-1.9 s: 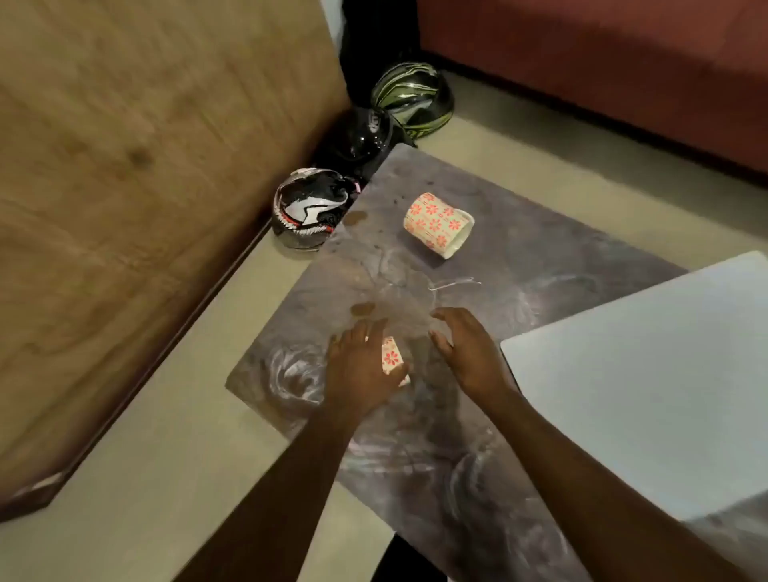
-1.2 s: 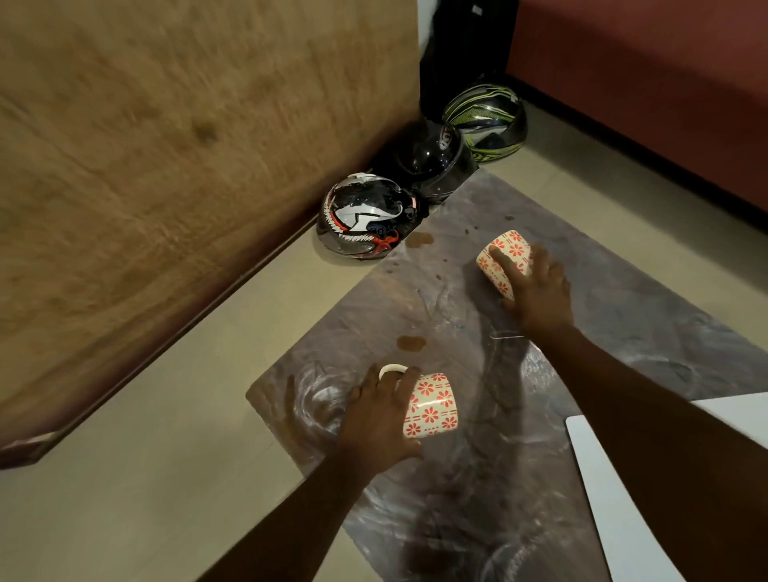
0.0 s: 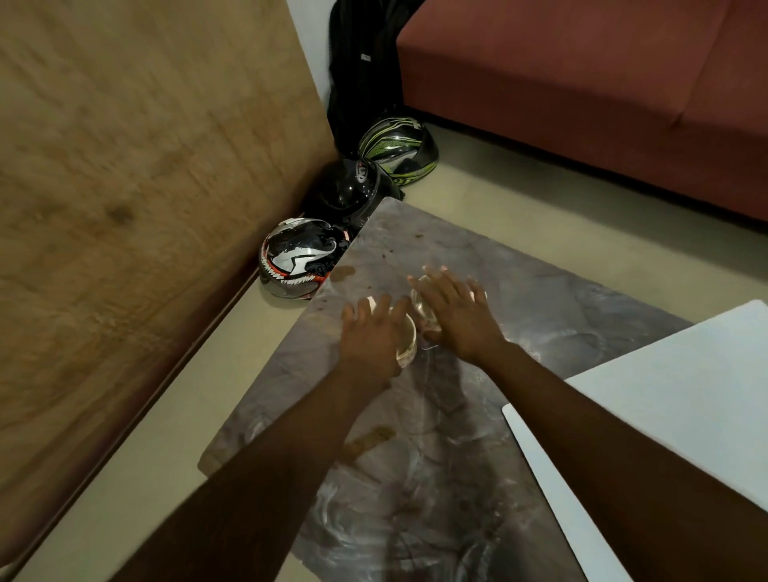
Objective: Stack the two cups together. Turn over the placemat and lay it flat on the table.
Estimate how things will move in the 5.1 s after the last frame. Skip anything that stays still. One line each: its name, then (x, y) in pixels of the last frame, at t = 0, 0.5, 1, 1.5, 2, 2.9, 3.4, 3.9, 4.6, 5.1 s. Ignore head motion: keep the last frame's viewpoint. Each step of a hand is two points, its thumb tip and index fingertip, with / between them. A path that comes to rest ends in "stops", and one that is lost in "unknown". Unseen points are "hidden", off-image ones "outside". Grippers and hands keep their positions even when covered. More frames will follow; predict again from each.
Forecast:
cream mug with red flowers: (398, 336) (399, 329) (391, 317) (365, 267) (367, 281) stops
cream mug with red flowers: (430, 310) (443, 305) (432, 298) (395, 242) stops
white placemat with gold pattern: (678, 420) (678, 420) (678, 420) (678, 420) (678, 420) (681, 457) (699, 461) (644, 359) (521, 444) (451, 411)
left hand: (407, 357)/(402, 289) (438, 347)/(428, 295) (414, 346)/(413, 312) (397, 284)/(384, 248) (423, 291)/(395, 238) (576, 425)/(526, 383) (588, 418)/(561, 396) (730, 562)/(755, 529) (556, 535)/(524, 473) (457, 475)/(440, 433)
right hand: (419, 328)/(416, 274) (470, 371)/(481, 336) (425, 332)/(430, 324) (409, 266)/(407, 260) (424, 291)/(428, 261) (641, 522)/(668, 481) (643, 507)/(655, 467) outside (599, 515)/(622, 495) (507, 479)/(535, 451)

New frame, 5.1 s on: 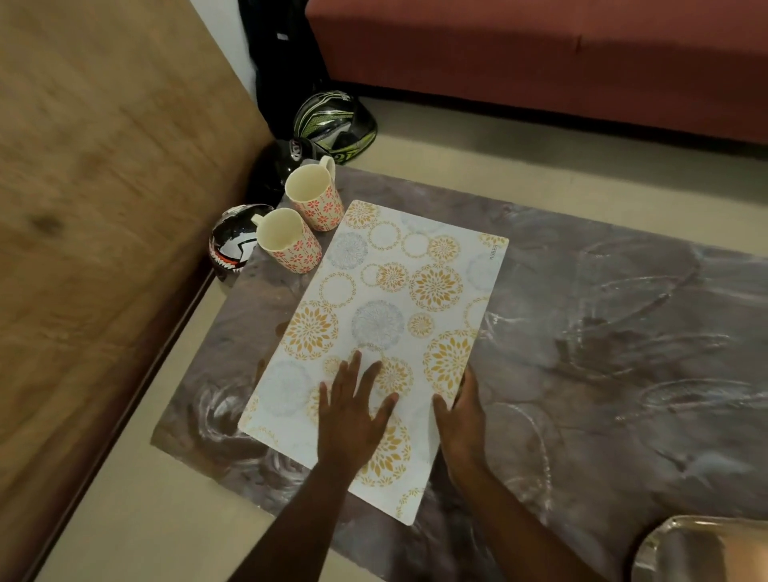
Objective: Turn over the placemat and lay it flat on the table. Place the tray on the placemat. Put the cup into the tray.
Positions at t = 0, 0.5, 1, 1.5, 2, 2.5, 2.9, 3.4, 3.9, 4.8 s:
cream mug with red flowers: (288, 240) (288, 240) (288, 240) (288, 240) (288, 240) (288, 240) (288, 240) (290, 228) (297, 279) (328, 348)
cream mug with red flowers: (314, 196) (314, 196) (314, 196) (314, 196) (314, 196) (314, 196) (314, 196) (311, 191) (343, 247) (359, 318)
shiny metal tray: (708, 552) (708, 552) outside (659, 460) (363, 356) (359, 364) stops
left hand: (393, 398)/(376, 364) (586, 446)/(579, 421) outside (566, 398)/(570, 392) (295, 341)/(296, 332) (287, 294)/(270, 281) (306, 226)/(270, 193) (310, 240)/(282, 208) (327, 295)/(289, 254) (364, 336)/(318, 287)
right hand: (436, 390)/(462, 362) (613, 429)/(634, 390) outside (585, 413)/(590, 373) (335, 386)/(343, 350) (315, 323)/(329, 297) (316, 216)/(292, 167) (296, 208)/(285, 181) (340, 276)/(313, 224) (365, 327)/(355, 277)

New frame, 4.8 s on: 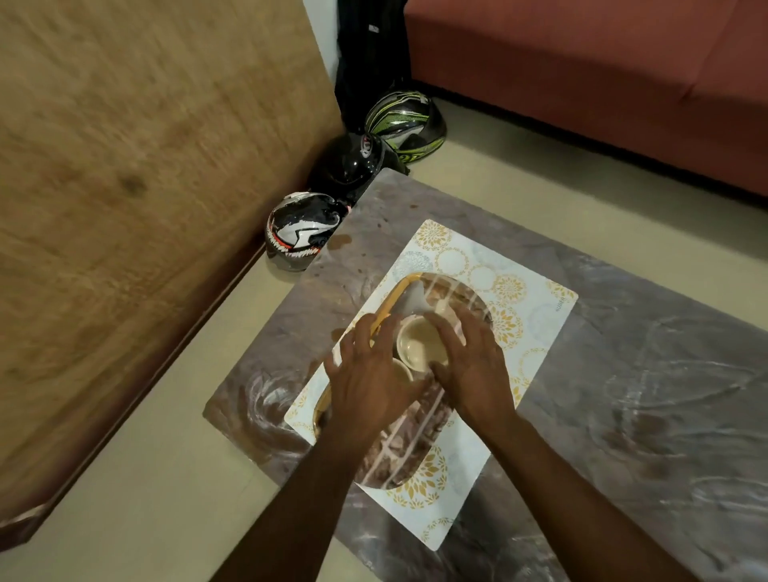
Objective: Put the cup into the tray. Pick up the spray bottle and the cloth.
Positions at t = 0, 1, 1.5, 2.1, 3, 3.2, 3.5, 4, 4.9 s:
cream mug with red flowers: (396, 374) (311, 332) (311, 332) (311, 332) (311, 332) (311, 332) (311, 332) hidden hidden
cream mug with red flowers: (421, 343) (346, 293) (346, 293) (346, 293) (346, 293) (346, 293) (346, 293) hidden hidden
white placemat with gold pattern: (438, 366) (438, 366) (423, 357) (367, 321) (383, 321) (383, 321) (383, 321) hidden hidden
shiny metal tray: (406, 382) (402, 377) (399, 374) (338, 332) (344, 327) (344, 327) (344, 327) hidden hidden
left hand: (434, 371)/(396, 312) (378, 306)/(368, 289) (363, 291)/(365, 295) (313, 258)/(316, 263) (452, 306)/(462, 266) (611, 432)/(626, 360) outside unknown
right hand: (433, 359)/(435, 312) (464, 367)/(487, 358) (448, 362)/(476, 351) (383, 345)/(413, 317) (493, 369)/(524, 352) (660, 518)/(706, 485) outside unknown

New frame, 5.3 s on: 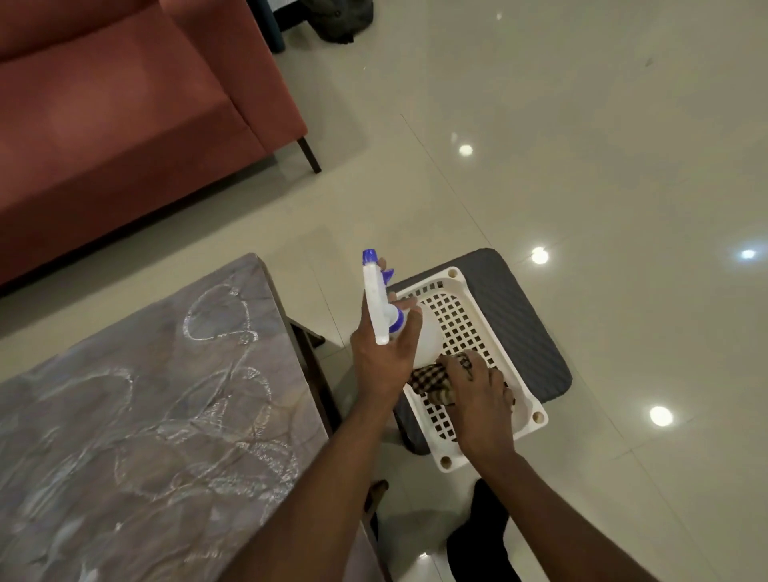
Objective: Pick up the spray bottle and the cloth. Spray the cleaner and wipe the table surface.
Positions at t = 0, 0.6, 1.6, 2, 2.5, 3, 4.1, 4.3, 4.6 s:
white spray bottle with blue nozzle: (406, 324) (12, 380) (160, 417) (158, 407) (148, 409) (163, 436) outside outside outside
checkered cloth: (446, 378) (177, 328) (227, 358) (234, 312) (214, 288) (256, 312) (292, 450) (271, 558) (204, 556)
left hand: (414, 311)/(389, 299) outside (153, 342)/(156, 363) (153, 330)/(159, 350) (137, 328)/(158, 346) (166, 358)/(178, 371) (170, 501)/(178, 480) (147, 545)/(162, 533) (112, 575)/(124, 554)
right hand: (452, 409)/(447, 366) (167, 371)/(123, 299) (218, 369)/(216, 333) (226, 323)/(227, 290) (197, 303)/(196, 276) (231, 324)/(237, 295) (265, 478)/(278, 434) outside/(242, 547) outside/(183, 571)

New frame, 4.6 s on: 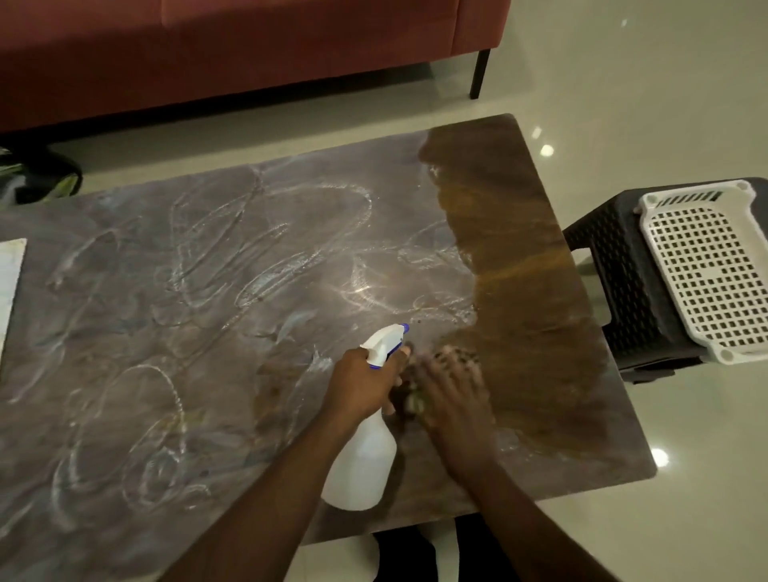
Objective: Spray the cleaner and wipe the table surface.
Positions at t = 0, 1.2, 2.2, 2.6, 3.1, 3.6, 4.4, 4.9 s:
white spray bottle with blue nozzle: (362, 438) (340, 311) (302, 254) (269, 254) (224, 303) (202, 336) (224, 362) (238, 479)
checkered cloth: (438, 378) (397, 269) (429, 154) (405, 156) (299, 166) (281, 276) (323, 325) (332, 359)
left hand: (400, 350)/(400, 339) (374, 230)/(368, 228) (332, 181)/(328, 189) (304, 178)/(301, 190) (255, 222)/(258, 226) (231, 256)/(236, 266) (259, 289)/(260, 287) (276, 390)/(276, 371)
right hand: (427, 427)/(427, 381) (388, 305)/(382, 271) (412, 173)/(415, 138) (390, 163)/(394, 141) (296, 174)/(301, 161) (289, 287)/(282, 258) (322, 336)/(316, 297) (320, 385)/(323, 343)

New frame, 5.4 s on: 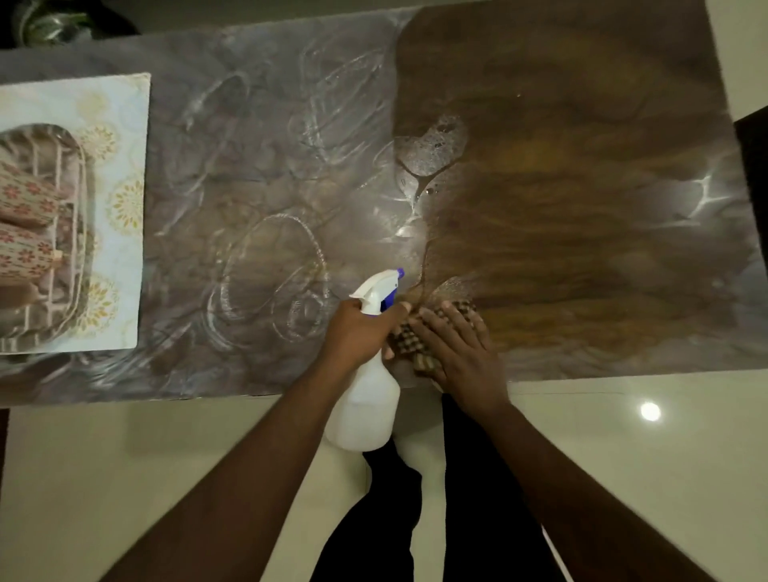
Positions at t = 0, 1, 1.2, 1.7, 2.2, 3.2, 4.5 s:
white spray bottle with blue nozzle: (366, 384) (352, 290) (346, 275) (284, 213) (263, 159) (239, 141) (188, 223)
checkered cloth: (430, 338) (426, 215) (390, 242) (420, 155) (348, 83) (324, 83) (279, 126)
left hand: (402, 303)/(400, 281) (377, 213)/(370, 203) (364, 193)/(360, 192) (311, 140)/(310, 135) (282, 84)/(281, 95) (248, 63)/(250, 75) (205, 143)/(210, 158)
right hand: (440, 357)/(434, 313) (402, 238)/(408, 194) (391, 251)/(381, 214) (410, 163)/(422, 131) (328, 106)/(333, 77) (324, 79)/(318, 52) (267, 149)/(267, 111)

